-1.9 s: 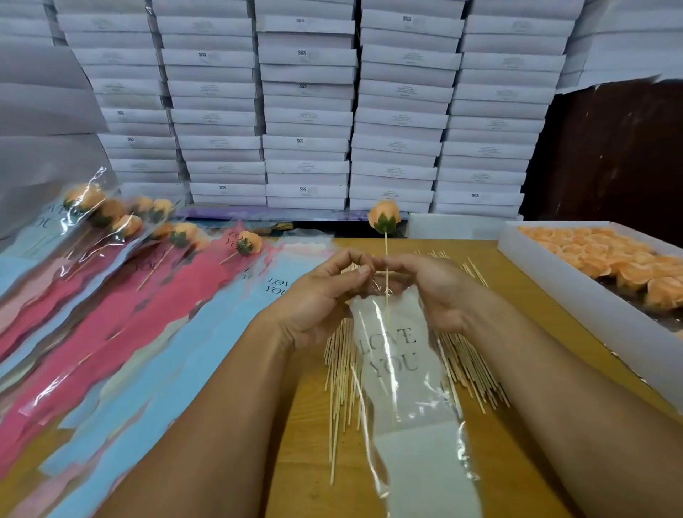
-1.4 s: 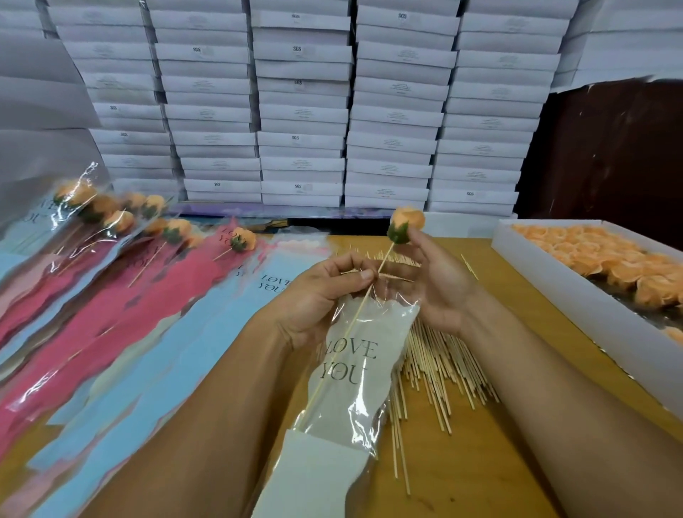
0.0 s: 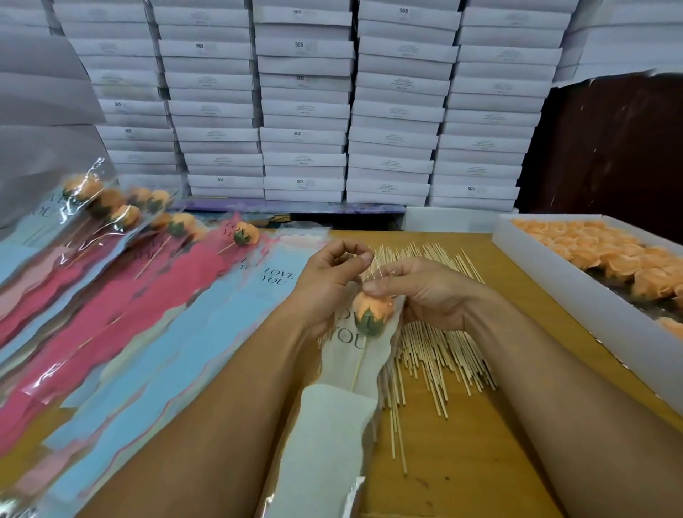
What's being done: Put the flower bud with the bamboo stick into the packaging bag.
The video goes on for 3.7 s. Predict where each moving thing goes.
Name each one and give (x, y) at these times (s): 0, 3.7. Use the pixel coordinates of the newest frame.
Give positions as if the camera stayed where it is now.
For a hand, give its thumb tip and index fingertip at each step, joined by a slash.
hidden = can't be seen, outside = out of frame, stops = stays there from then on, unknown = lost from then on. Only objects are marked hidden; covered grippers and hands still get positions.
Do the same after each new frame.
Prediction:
orange rose on bamboo stick: (371, 312) (69, 175)
pale green packaging bag: (333, 411) outside
left hand: (370, 259)/(371, 255) (119, 244)/(93, 215)
right hand: (363, 291)/(360, 292) (397, 281)/(393, 297)

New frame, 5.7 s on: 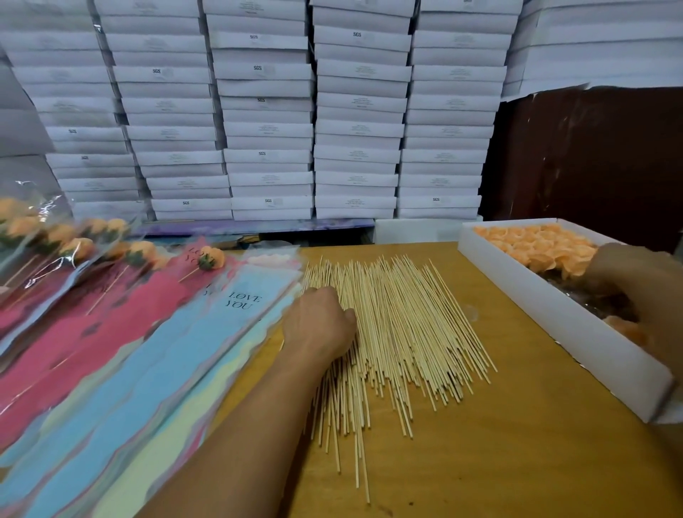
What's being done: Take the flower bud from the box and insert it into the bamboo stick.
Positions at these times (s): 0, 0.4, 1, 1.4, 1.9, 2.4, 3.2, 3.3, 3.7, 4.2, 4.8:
orange flower bud: hidden hidden (582, 237) (428, 279) (363, 280) (350, 278) (344, 271) (338, 269) (330, 268) (332, 262) (336, 260)
bamboo stick: hidden hidden hidden hidden hidden hidden (444, 396) (414, 400) (437, 389) (444, 389) (435, 391)
left hand: (348, 303)/(334, 303) (348, 304)/(333, 302) (349, 293)/(339, 292) (394, 298)/(378, 266) (375, 283)/(370, 282) (358, 277)/(353, 284) (353, 269)/(353, 273) (348, 264)/(346, 264) (325, 258)/(331, 259) (325, 251)/(336, 259) (329, 248)/(340, 257)

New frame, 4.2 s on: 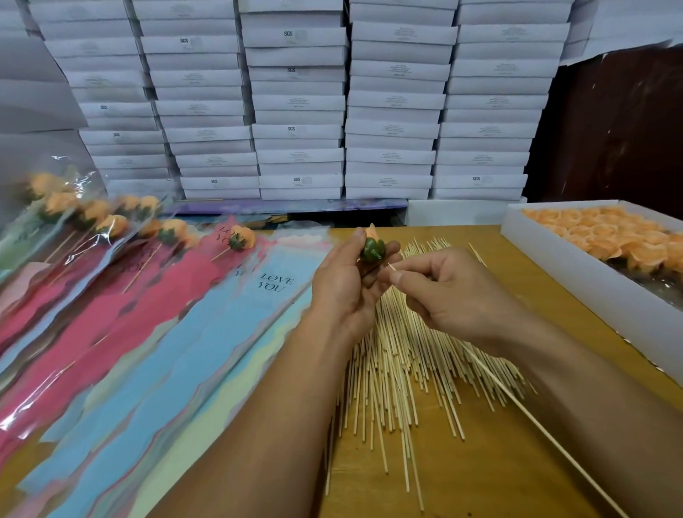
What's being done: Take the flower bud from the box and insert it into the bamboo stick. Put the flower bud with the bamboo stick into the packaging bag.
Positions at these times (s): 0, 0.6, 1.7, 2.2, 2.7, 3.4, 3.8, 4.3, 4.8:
orange flower bud: (371, 245) (377, 242) (379, 244) (384, 252) (398, 242) (393, 251) (393, 256) (390, 251) (380, 250)
bamboo stick: (504, 390) (493, 391) (497, 390) (486, 398) (496, 378) (490, 377) (485, 378) (476, 387) (492, 385)
light blue packaging bag: (186, 365) (186, 365) (186, 365) (186, 365) (186, 365) (219, 366) (220, 398) (350, 491) (415, 415)
left hand: (365, 233)/(375, 241) (371, 229)/(380, 239) (379, 231)/(381, 229) (387, 242)/(387, 239) (374, 232)/(356, 240) (295, 288)/(277, 297) (289, 283)/(283, 280) (390, 340)/(385, 321) (357, 252)/(329, 263)
right hand: (392, 272)/(377, 289) (393, 267)/(375, 278) (394, 272)/(390, 298) (398, 272)/(392, 304) (413, 264)/(400, 288) (409, 272)/(398, 296) (408, 278)/(396, 300) (399, 276)/(391, 301) (396, 279)/(387, 304)

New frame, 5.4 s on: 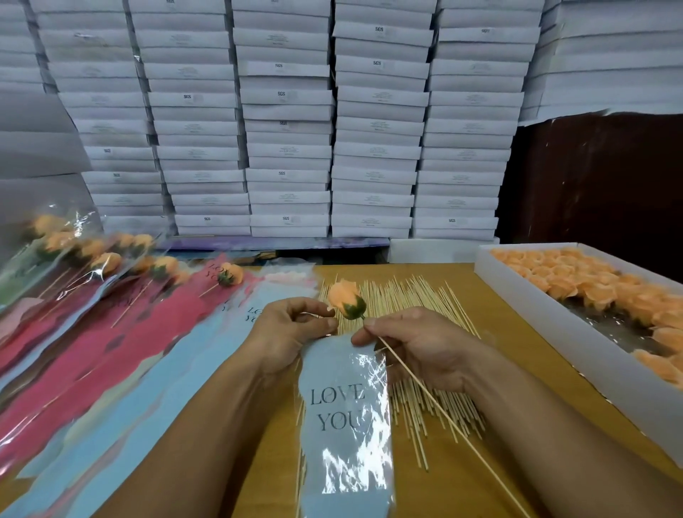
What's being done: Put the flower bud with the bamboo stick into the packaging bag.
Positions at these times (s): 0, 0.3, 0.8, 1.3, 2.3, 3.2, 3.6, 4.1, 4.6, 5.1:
orange flower bud: (347, 299) (347, 303) (348, 304) (349, 298) (373, 279) (368, 256) (361, 248) (381, 230) (457, 255) (442, 252)
bamboo stick: (443, 412) (444, 416) (439, 412) (433, 399) (460, 403) (462, 396) (458, 383) (438, 353) (423, 328) (408, 331)
light blue packaging bag: (344, 433) (350, 437) (353, 431) (355, 424) (357, 442) (369, 457) (362, 469) (382, 505) outside outside
left hand: (335, 327)/(331, 318) (335, 325)/(332, 329) (339, 327)/(336, 329) (340, 325)/(343, 325) (354, 342)/(349, 343) (360, 354)/(353, 364) (358, 358)/(350, 367) (377, 364)/(370, 370) (377, 394)/(384, 401) (381, 392)/(385, 402)
right hand: (362, 324)/(355, 346) (360, 328)/(355, 352) (363, 327)/(357, 352) (362, 323)/(355, 348) (392, 299)/(383, 322) (400, 309)/(380, 319) (397, 299)/(376, 317) (405, 293)/(385, 295) (431, 293)/(417, 287) (412, 298)/(399, 291)

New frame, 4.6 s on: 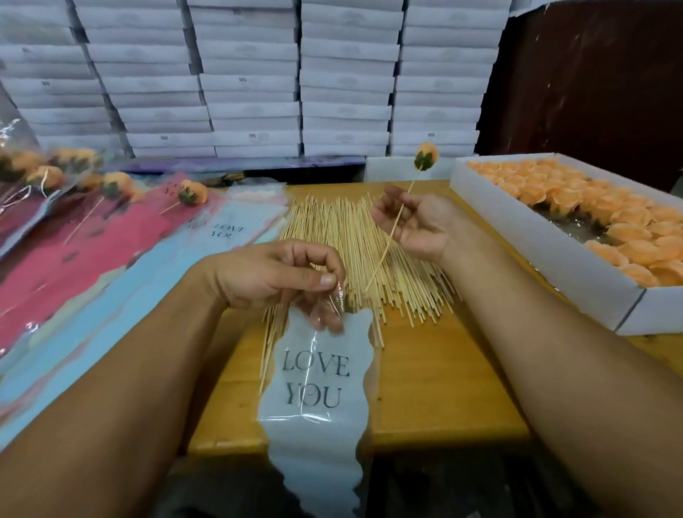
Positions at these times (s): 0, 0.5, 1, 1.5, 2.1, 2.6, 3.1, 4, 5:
orange flower bud: (426, 156) (410, 153) (365, 138) (414, 186) (374, 190) (335, 211) (338, 224) (286, 226) (339, 158)
bamboo stick: (391, 235) (375, 238) (329, 264) (318, 294) (339, 319) (346, 329) (360, 329) (310, 283) (331, 215)
light blue packaging bag: (317, 417) (321, 420) (353, 374) (298, 384) (340, 376) (355, 354) (366, 345) (362, 346) (323, 308)
left hand: (336, 286)/(342, 290) (340, 285)/(344, 293) (336, 240)/(339, 242) (344, 263)/(346, 267) (344, 259)/(347, 268) (337, 237)/(339, 242) (330, 218)/(333, 225) (269, 183)/(276, 189) (332, 247)/(320, 242)
right hand: (399, 199)/(384, 193) (379, 204)/(366, 198) (338, 211)/(323, 214) (395, 177)/(389, 189) (377, 183)/(349, 198) (337, 207)/(325, 216) (325, 189)/(328, 226) (300, 249)/(295, 274) (320, 231)/(320, 230)

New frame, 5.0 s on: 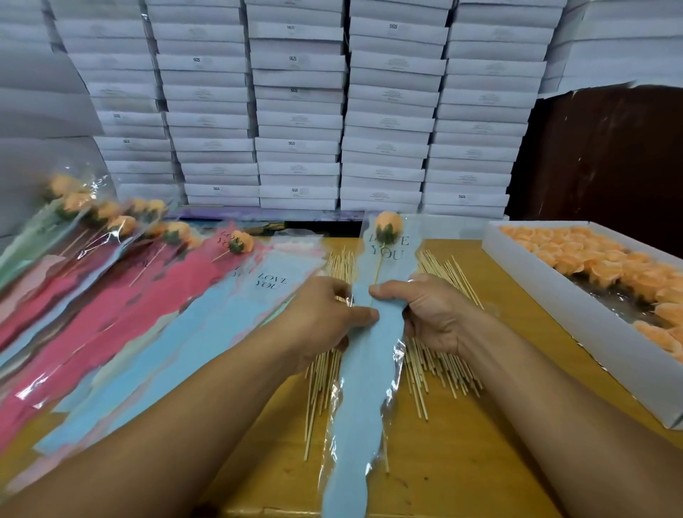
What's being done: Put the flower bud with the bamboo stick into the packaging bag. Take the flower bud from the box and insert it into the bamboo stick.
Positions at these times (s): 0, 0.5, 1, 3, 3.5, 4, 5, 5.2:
orange flower bud: (387, 228) (256, 183) hidden (144, 206) stops
bamboo stick: (377, 278) (240, 222) hidden hidden hidden hidden hidden hidden
light blue packaging bag: (365, 368) (221, 324) hidden hidden hidden (157, 245) stops
left hand: (377, 309)/(366, 304) (232, 265)/(205, 260) unknown
right hand: (365, 292)/(363, 290) (373, 269)/(363, 295) unknown

